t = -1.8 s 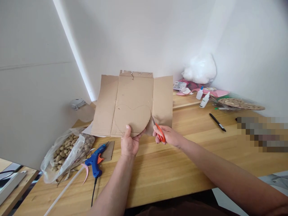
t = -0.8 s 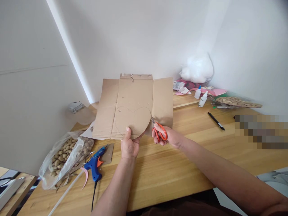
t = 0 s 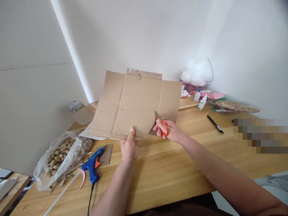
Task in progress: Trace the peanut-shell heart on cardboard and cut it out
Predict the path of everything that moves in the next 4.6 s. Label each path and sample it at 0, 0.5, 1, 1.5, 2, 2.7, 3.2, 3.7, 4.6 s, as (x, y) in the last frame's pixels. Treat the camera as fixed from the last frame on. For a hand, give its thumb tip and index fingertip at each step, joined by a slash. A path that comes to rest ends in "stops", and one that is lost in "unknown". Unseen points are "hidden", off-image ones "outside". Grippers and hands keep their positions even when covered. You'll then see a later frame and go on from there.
cardboard sheet with heart outline: (139, 106) (140, 105) (141, 105) (141, 104) (143, 106) (144, 108) (145, 110) (145, 110) (147, 111)
orange-handled scissors: (161, 125) (162, 125) (162, 126) (162, 127) (165, 126) (168, 125) (168, 126) (168, 128) (171, 126)
left hand: (133, 129)/(128, 124) (133, 128)/(128, 123) (134, 128)/(130, 123) (133, 128)/(129, 123) (135, 127)/(131, 123) (136, 127)/(134, 124) stops
right hand: (156, 118)/(156, 131) (157, 120)/(159, 132) (157, 122)/(160, 133) (157, 123)/(162, 133) (161, 120)/(160, 133) (161, 120)/(164, 133) (161, 121)/(166, 134) (160, 124)/(168, 134) (164, 119)/(169, 135)

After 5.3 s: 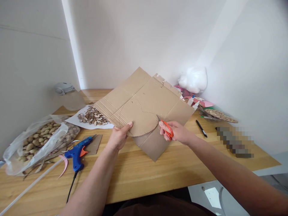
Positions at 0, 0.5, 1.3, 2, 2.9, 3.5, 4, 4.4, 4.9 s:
cardboard sheet with heart outline: (146, 109) (147, 110) (146, 110) (152, 113) (154, 116) (151, 119) (155, 117) (154, 114) (156, 108)
orange-handled scissors: (166, 127) (166, 128) (167, 129) (175, 130) (176, 134) (163, 138) (167, 143) (162, 143) (166, 138)
left hand: (133, 123)/(130, 118) (134, 123)/(131, 118) (134, 123)/(131, 118) (136, 125)/(134, 119) (135, 125)/(134, 121) (147, 132)/(145, 127) (143, 124)/(144, 124) (139, 122)/(141, 122) (140, 121)/(140, 119)
right hand: (159, 121)/(163, 134) (159, 124)/(166, 134) (161, 124)/(164, 135) (170, 123)/(173, 138) (171, 126)/(174, 142) (163, 129)/(160, 143) (167, 133)/(161, 147) (162, 132)/(157, 149) (166, 128)/(160, 144)

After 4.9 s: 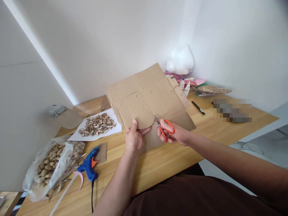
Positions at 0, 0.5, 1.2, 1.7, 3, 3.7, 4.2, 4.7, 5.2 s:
cardboard sheet with heart outline: (148, 102) (145, 99) (147, 100) (147, 102) (149, 103) (151, 102) (151, 102) (151, 103) (153, 105)
right hand: (161, 118)/(160, 135) (158, 118)/(157, 133) (157, 121)/(163, 132) (156, 126)/(164, 131) (159, 121)/(162, 132) (157, 120)/(164, 131) (157, 124)/(166, 131) (159, 124)/(168, 130) (158, 122)/(165, 132)

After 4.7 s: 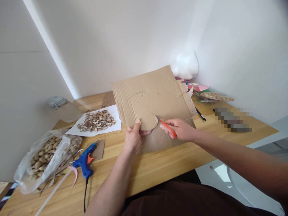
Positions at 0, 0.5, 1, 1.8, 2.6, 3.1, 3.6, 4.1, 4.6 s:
cardboard sheet with heart outline: (154, 104) (155, 106) (156, 108) (158, 109) (159, 109) (158, 110) (158, 110) (159, 111) (163, 114)
orange-handled scissors: (166, 127) (167, 127) (168, 129) (169, 132) (170, 126) (169, 126) (169, 127) (169, 126) (172, 124)
left hand: (141, 120)/(142, 119) (142, 120)/(142, 119) (143, 121)/(143, 119) (143, 121)/(143, 118) (145, 122)/(144, 118) stops
right hand: (160, 125)/(169, 132) (160, 123)/(165, 134) (161, 125)/(166, 136) (165, 124)/(166, 139) (162, 125)/(169, 134) (162, 126)/(170, 133) (162, 128)/(170, 132) (162, 123)/(167, 134) (164, 118)/(171, 132)

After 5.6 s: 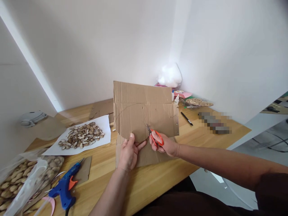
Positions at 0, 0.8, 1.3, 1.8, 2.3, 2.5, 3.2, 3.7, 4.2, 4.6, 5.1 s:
cardboard sheet with heart outline: (146, 118) (147, 123) (148, 123) (147, 122) (148, 122) (149, 123) (149, 124) (151, 126) (150, 123) (150, 124) (150, 121)
orange-handled scissors: (154, 136) (153, 143) (153, 141) (151, 137) (152, 136) (152, 136) (152, 138) (152, 136) (153, 136) (153, 137) (155, 138)
left hand: (135, 133)/(135, 129) (130, 132)/(129, 129) (131, 132)/(131, 130) (131, 132)/(133, 131) (132, 132)/(134, 129) (133, 133)/(134, 129) (133, 132)/(133, 129) (136, 134)/(136, 130) (136, 133)/(137, 131) (138, 135)/(139, 132) (129, 130)/(131, 128)
right hand: (153, 129)/(152, 142) (149, 138)/(153, 152) (149, 134)/(153, 149) (145, 135)/(151, 143) (145, 136)/(153, 143) (146, 137)/(154, 143) (147, 139)/(154, 143) (146, 133)/(152, 143) (148, 136)/(154, 141) (148, 136)/(155, 142) (150, 138)/(158, 143)

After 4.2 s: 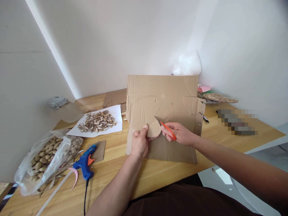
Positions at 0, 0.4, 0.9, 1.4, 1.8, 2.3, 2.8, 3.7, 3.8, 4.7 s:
orange-handled scissors: (166, 129) (166, 130) (168, 131) (167, 133) (170, 133) (172, 133) (172, 131) (170, 135) stops
left hand: (149, 125)/(149, 122) (151, 126)/(150, 124) (141, 121)/(143, 119) (141, 121)/(139, 118) (141, 122)/(139, 118) (141, 122)/(139, 118) (141, 122)/(139, 118) (142, 122)/(140, 119) (142, 122)/(140, 119) (143, 123)/(142, 120)
right hand: (161, 129)/(166, 134) (161, 129)/(167, 135) (163, 130)/(171, 136) (161, 131)/(166, 139) (163, 130)/(170, 140) (164, 130)/(172, 140) (163, 129)/(172, 139) (163, 133)/(170, 142) (163, 134)/(169, 141) (163, 133)/(165, 142)

